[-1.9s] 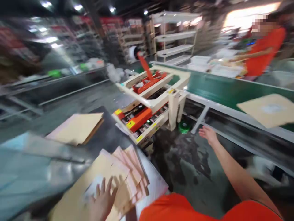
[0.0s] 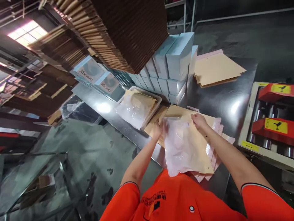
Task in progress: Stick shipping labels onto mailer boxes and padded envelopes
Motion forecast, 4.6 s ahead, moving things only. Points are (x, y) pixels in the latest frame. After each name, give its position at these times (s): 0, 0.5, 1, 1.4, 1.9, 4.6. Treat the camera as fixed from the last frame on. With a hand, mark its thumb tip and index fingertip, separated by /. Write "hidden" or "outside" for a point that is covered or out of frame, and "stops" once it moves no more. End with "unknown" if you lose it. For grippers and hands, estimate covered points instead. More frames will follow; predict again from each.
tan padded envelope with label: (181, 115) (181, 115) (181, 115) (181, 115) (181, 115) (183, 132)
translucent bag with yellow item: (184, 144) (181, 132) (192, 146) (192, 146) (195, 136) (222, 153)
pale adhesive backing strip: (193, 109) (217, 102) (222, 122) (219, 123) (214, 112) (234, 127)
left hand: (163, 121)/(165, 123) (152, 115)/(149, 117) (168, 133)/(172, 120) (185, 143)/(181, 136) (178, 132)/(181, 120) (197, 139)/(197, 141)
right hand: (191, 116)/(191, 120) (212, 114)/(215, 116) (218, 128)/(225, 127) (217, 128)/(212, 127) (209, 128)/(210, 125) (216, 131)/(215, 132)

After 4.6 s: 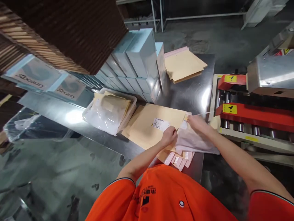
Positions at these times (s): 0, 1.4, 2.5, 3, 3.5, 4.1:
tan padded envelope with label: (158, 127) (164, 135) (159, 135) (158, 133) (156, 132) (154, 132)
pale adhesive backing strip: hidden hidden (184, 133) hidden hidden (192, 169)
left hand: (174, 131)/(175, 133) (178, 138)/(178, 140) (177, 133)/(175, 123) (175, 132)/(172, 122) (173, 133)/(169, 122) (172, 134)/(169, 123)

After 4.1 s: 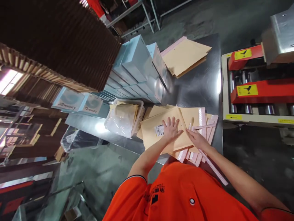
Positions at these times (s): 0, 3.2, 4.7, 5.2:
translucent bag with yellow item: (122, 118) (122, 118) (169, 137) (158, 124)
pale adhesive backing strip: (211, 165) hidden hidden (194, 76)
left hand: (183, 130)/(178, 119) (160, 126)/(160, 120) (139, 136)/(141, 140) (102, 146)/(106, 150)

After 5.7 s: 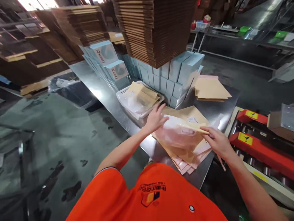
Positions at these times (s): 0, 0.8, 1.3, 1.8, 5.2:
tan padded envelope with label: (188, 120) (188, 120) (191, 127) (184, 124) (174, 139)
translucent bag with yellow item: (180, 133) (182, 132) (264, 165) (214, 159) hidden
pale adhesive backing strip: (221, 162) (206, 116) hidden hidden hidden
left hand: (169, 119)/(167, 109) (178, 129)/(177, 126) (207, 143)/(206, 142) (192, 141)/(191, 141) (193, 145)/(192, 135)
right hand: (202, 133)/(199, 129) (194, 127)/(194, 129) outside (217, 148)/(218, 147) (218, 136)/(216, 137)

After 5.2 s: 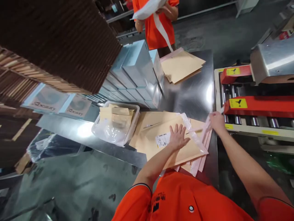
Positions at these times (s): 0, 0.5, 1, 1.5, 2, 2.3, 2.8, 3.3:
tan padded envelope with label: (170, 141) (169, 141) (168, 142) (167, 142) (167, 141) (166, 141) (171, 146) (174, 149)
pale adhesive backing strip: (207, 127) (217, 139) (218, 148) (220, 156) (222, 165) (222, 170) (212, 155) hidden
left hand: (190, 138)/(186, 127) (191, 141)/(184, 131) (190, 142)/(183, 131) (191, 143)/(184, 130) (189, 142)/(184, 130) (183, 137)/(181, 129) (182, 125)/(179, 123) (179, 118)/(175, 119)
right hand: (210, 114)/(208, 116) (219, 142)/(219, 139) unknown

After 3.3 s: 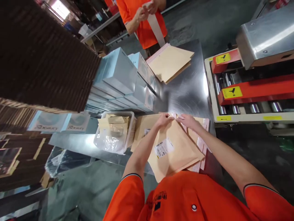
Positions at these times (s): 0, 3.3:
translucent bag with yellow item: (112, 133) (141, 157)
left hand: (173, 117)/(170, 119) (113, 163)/(116, 165)
right hand: (178, 117)/(181, 121) (156, 126)/(165, 127)

